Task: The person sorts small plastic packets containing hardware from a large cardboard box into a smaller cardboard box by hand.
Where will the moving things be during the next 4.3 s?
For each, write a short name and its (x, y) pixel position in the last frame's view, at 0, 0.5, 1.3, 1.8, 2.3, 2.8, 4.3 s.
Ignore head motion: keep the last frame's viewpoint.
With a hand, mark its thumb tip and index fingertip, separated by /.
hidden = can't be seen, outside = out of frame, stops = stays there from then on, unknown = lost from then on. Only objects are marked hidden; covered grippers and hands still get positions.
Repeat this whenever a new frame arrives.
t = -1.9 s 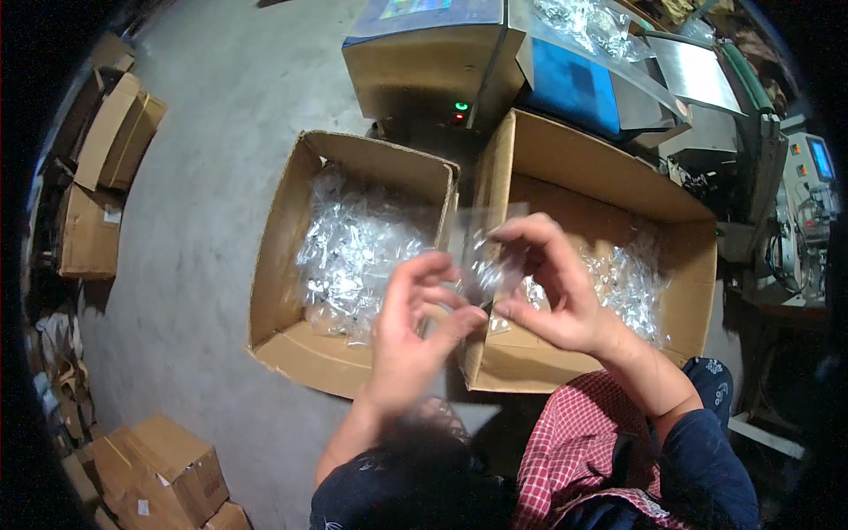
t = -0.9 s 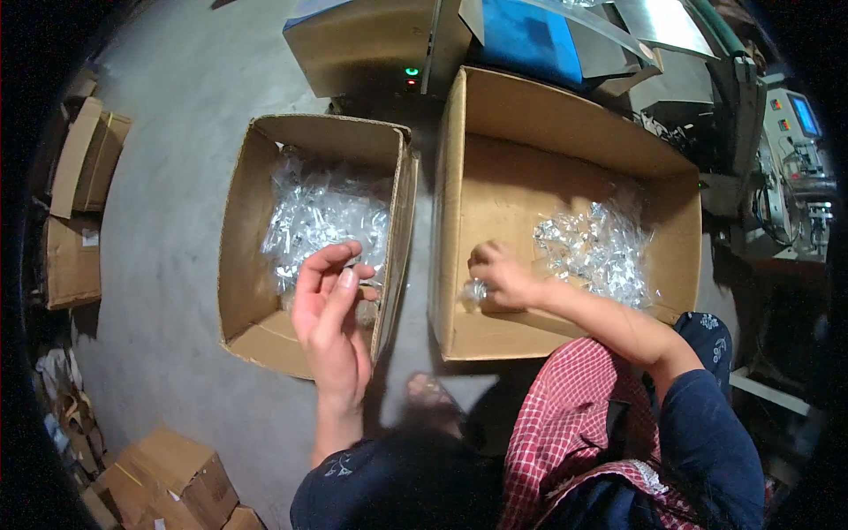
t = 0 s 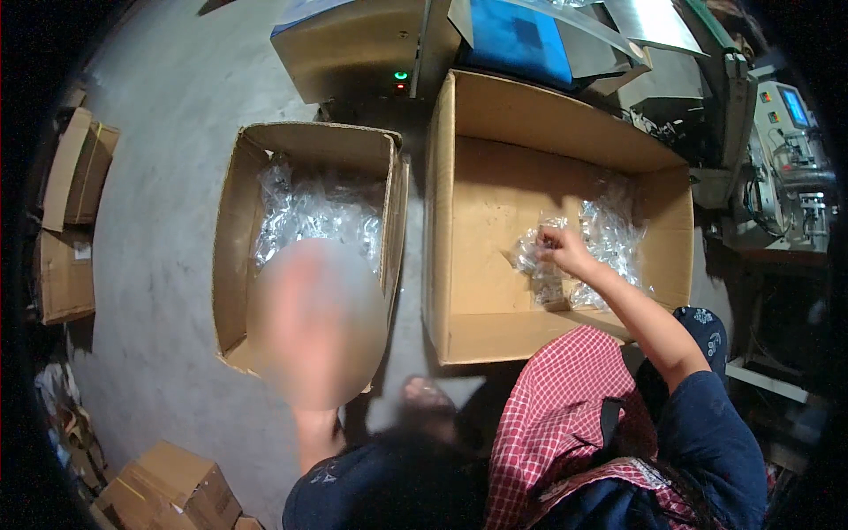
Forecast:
clear plastic hardware packets: (535, 252) (495, 283) hidden hidden hidden hidden hidden
clear plastic hardware packet: hidden hidden (514, 270) (392, 301) hidden hidden hidden
clear plastic hardware packet: hidden hidden (544, 299) (541, 297) (538, 295) (392, 303) hidden
left hand: (328, 293)/(307, 260) (466, 324)/(419, 244) (346, 285)/(349, 259) (379, 296)/(351, 231) (326, 280)/(302, 240) (388, 312)/(373, 237) (287, 275)/(317, 243)
right hand: (539, 256)/(537, 246) (474, 284)/(472, 258) (516, 267)/(512, 260) (446, 274)/(413, 200) (538, 297)/(531, 287) (424, 286)/(389, 207) (427, 176)/(401, 192)

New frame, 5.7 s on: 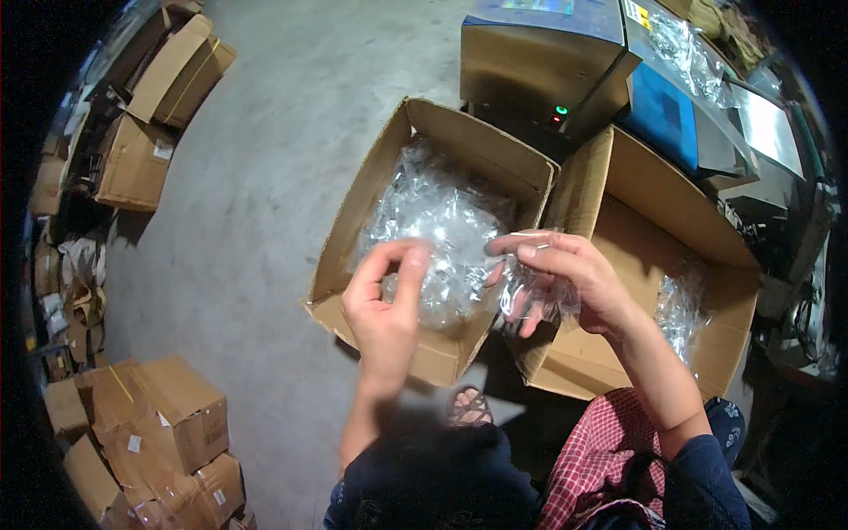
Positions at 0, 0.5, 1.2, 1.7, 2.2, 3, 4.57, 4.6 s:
small bunch of clear hardware packets: (534, 285) (555, 285) hidden hidden hidden hidden hidden hidden
large bunch of clear hardware packets: hidden hidden (676, 344) (622, 313) (632, 295) (602, 295) (540, 296) (542, 296)
left hand: (418, 258)/(417, 244) (426, 268)/(398, 235) (413, 260)/(394, 227) (462, 279)/(475, 281) (588, 354)/(567, 272) (542, 306)/(521, 261) (442, 270)/(443, 278) (429, 263)/(432, 274)
right hand: (525, 251)/(493, 243) (554, 199)/(495, 221) (674, 278)/(700, 254) (619, 303)/(619, 280) (645, 319)/(630, 263) (631, 326)/(584, 247) (568, 325)/(524, 272) (574, 323)/(529, 275)

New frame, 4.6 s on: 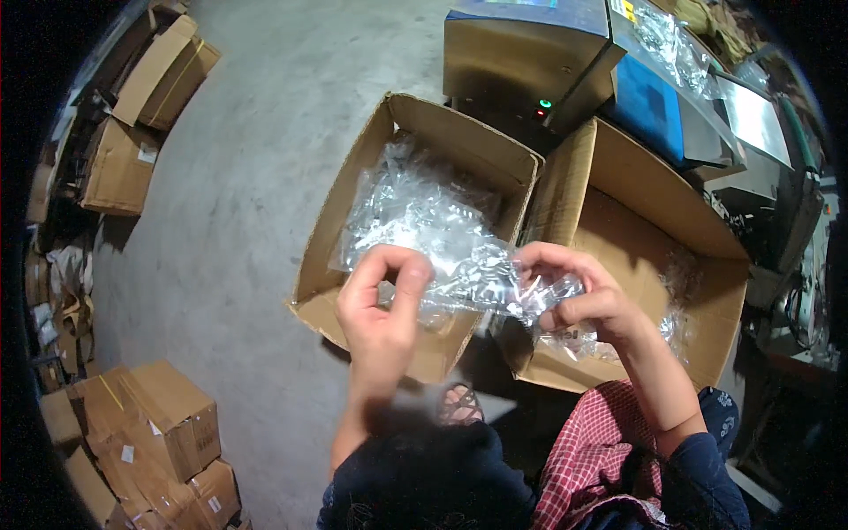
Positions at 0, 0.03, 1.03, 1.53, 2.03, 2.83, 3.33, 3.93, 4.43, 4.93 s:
large bunch of clear hardware packets: (530, 289) (532, 288) (515, 289) (458, 257) (426, 238) (409, 239) (458, 268) hidden hidden hidden
clear plastic hardware packet: hidden hidden hidden hidden (496, 252) (561, 204) (478, 293) (565, 306) stops
clear plastic hardware packet: hidden hidden hidden hidden (592, 249) (592, 249) (592, 249) (592, 249) (567, 256) (554, 261)
left hand: (428, 266)/(428, 274) (414, 259)/(417, 270) (488, 296)/(478, 283) (373, 268)/(375, 266) (328, 268)/(334, 267) (353, 265)/(360, 264) (374, 281)/(381, 267) (478, 324)/(475, 249) (467, 322)/(481, 280) (462, 391)/(473, 360)
right hand: (558, 319)/(511, 267) (564, 317)/(516, 269) (543, 219)/(493, 234) (519, 256)/(501, 207) (526, 255)/(514, 172) (586, 217)/(545, 215) (499, 268)/(472, 238) (604, 219)/(605, 190) (590, 253)/(588, 243) (564, 252)/(563, 248)

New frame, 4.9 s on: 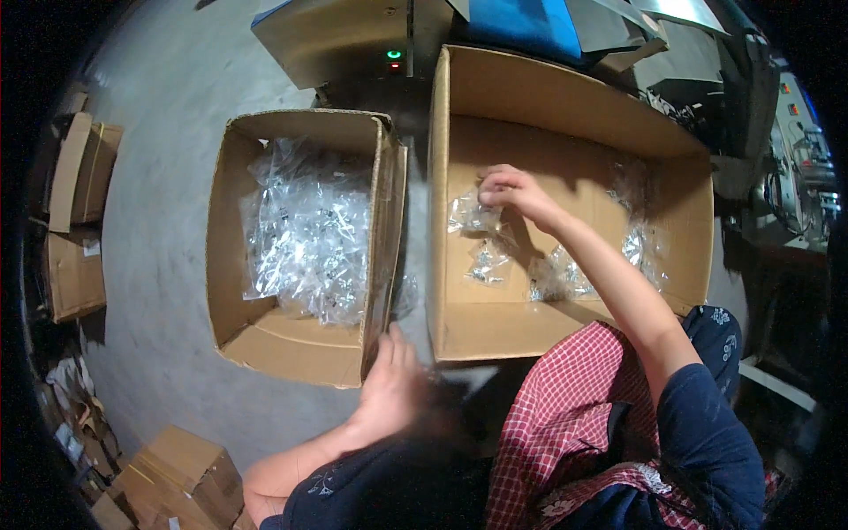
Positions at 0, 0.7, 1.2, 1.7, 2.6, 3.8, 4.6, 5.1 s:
clear plastic hardware packet: (488, 261) (488, 261) (490, 283) (431, 199) hidden hidden hidden hidden
clear plastic hardware packet: (473, 213) (519, 262) (520, 294) (376, 126) hidden hidden hidden hidden
clear plastic hardware packet: (404, 294) (340, 359) (305, 396) hidden hidden hidden hidden hidden
small bunch of clear hardware packets: hidden hidden hidden (578, 267) (578, 267) (575, 270) (360, 258) (285, 264)
left hand: (412, 379)/(414, 344) (413, 332)/(417, 303) (307, 403)/(312, 399) (284, 322)/(229, 276) (389, 303)/(377, 261) (309, 279)/(269, 247) (306, 272)/(266, 238) (263, 288)/(235, 266)
right hand: (485, 199)/(485, 195) (523, 254)/(510, 240) (508, 279)/(500, 272) (424, 148)/(414, 120) (510, 215)/(494, 199) (578, 295)/(566, 247) (369, 221)/(360, 217) (339, 235)/(311, 196)

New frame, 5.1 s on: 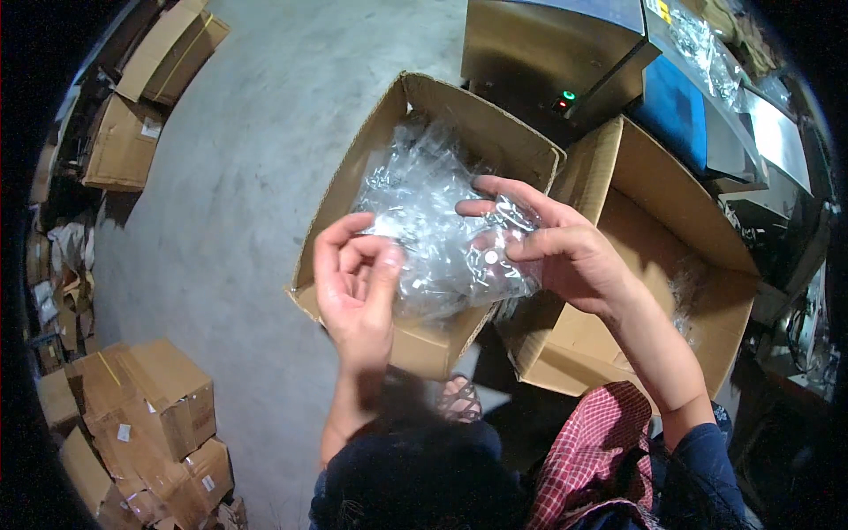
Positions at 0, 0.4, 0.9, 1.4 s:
small bunch of clear hardware packets: (501, 252) (482, 242) hidden hidden
left hand: (396, 252)/(366, 216) (436, 269)/(412, 231) (392, 248)/(366, 215) (377, 245)/(353, 209)
right hand: (518, 241)/(481, 188) (534, 274)/(479, 178) (645, 257)/(652, 229) (632, 314)/(645, 280)

